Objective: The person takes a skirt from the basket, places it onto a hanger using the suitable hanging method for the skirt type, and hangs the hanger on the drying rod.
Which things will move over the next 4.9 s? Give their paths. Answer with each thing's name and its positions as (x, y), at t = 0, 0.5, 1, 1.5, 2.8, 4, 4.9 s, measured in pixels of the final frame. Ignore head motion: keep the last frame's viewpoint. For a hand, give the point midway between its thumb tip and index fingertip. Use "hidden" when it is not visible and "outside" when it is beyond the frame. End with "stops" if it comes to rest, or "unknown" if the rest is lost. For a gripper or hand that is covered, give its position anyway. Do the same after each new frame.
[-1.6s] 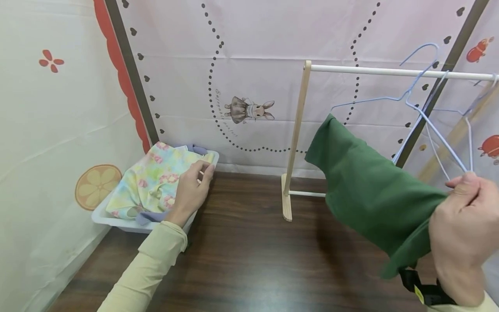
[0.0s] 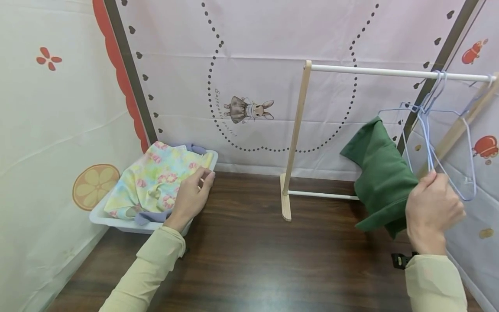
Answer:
pastel floral skirt: (151, 179) (151, 179) (151, 179) (151, 179) (151, 179) (171, 182) (218, 164)
left hand: (205, 175) (206, 178) (207, 181) (212, 187) (195, 172) (169, 154) (200, 119)
right hand: (421, 177) (425, 179) (429, 177) (409, 188) (331, 210) (322, 218) (315, 219)

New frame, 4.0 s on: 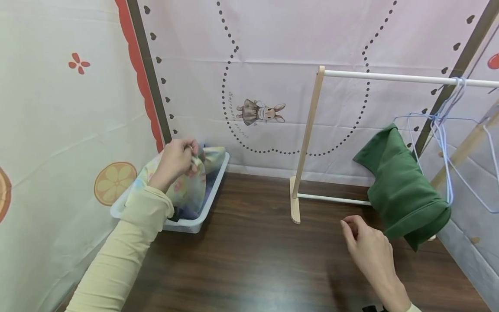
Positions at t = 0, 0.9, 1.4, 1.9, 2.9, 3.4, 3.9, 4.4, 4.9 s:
pastel floral skirt: (186, 180) (233, 164) (257, 202) (277, 215) (305, 203) (305, 208) (299, 217) (305, 215) (296, 181)
left hand: (184, 153) (217, 121) (258, 134) (271, 144) (220, 115) (222, 121) (218, 126) (218, 133) (218, 100)
right hand: (331, 221) (325, 222) (315, 215) (308, 218) (392, 165) (391, 175) (368, 175) (387, 164) (375, 137)

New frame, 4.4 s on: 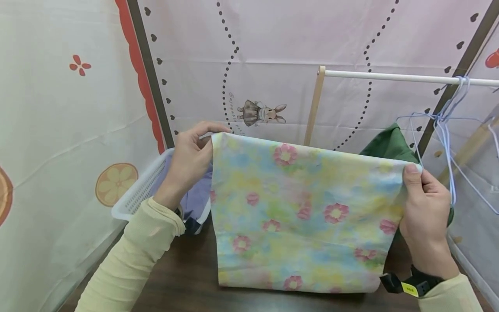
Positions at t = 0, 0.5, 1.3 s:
pastel floral skirt: (304, 217) (295, 182) hidden
left hand: (217, 134) (217, 101) unknown
right hand: (389, 165) (376, 138) unknown

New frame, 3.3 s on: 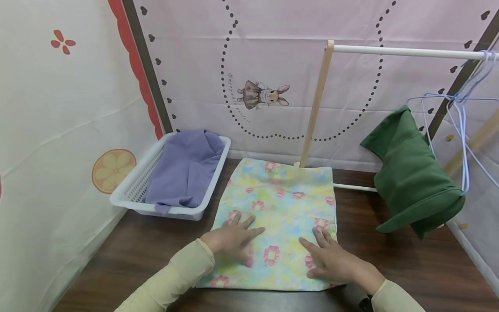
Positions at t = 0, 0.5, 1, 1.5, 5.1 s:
right hand: (293, 254) (301, 257) (312, 255) (321, 244) (479, 169)

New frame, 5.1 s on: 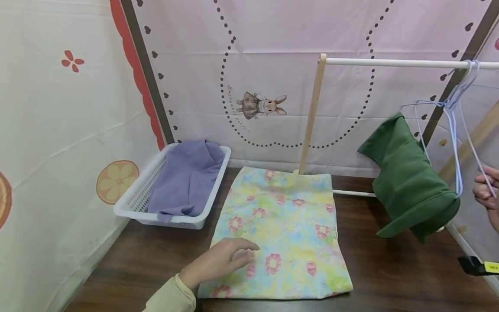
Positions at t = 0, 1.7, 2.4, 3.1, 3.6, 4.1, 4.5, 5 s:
light blue wire hanger: (476, 139) hidden hidden (405, 180) (366, 201) (358, 205) (362, 211) (361, 216)
left hand: (247, 251) (249, 260) (249, 261) (247, 262) (249, 263) (248, 265) (249, 267) (256, 273)

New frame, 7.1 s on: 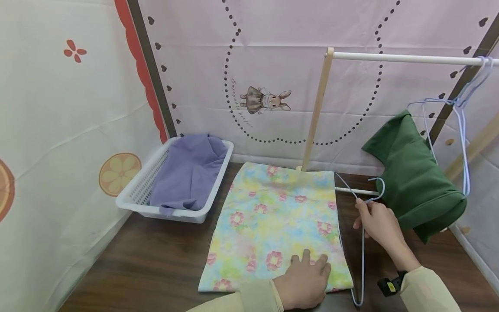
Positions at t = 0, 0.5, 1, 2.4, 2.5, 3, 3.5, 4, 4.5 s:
pastel floral skirt: (279, 228) (279, 226) (281, 228) (281, 234) (281, 234) (281, 235) (279, 237) (285, 246) (285, 246)
light blue wire hanger: (359, 217) (357, 220) (358, 227) (351, 223) (351, 226) stops
left hand: (319, 279) (318, 268) (324, 269) (317, 295) (317, 295) (314, 301) (313, 303) (302, 221) (308, 184)
right hand: (344, 206) (346, 215) (347, 224) (338, 217) (338, 220) (339, 224) (341, 213) (340, 220) (337, 221)

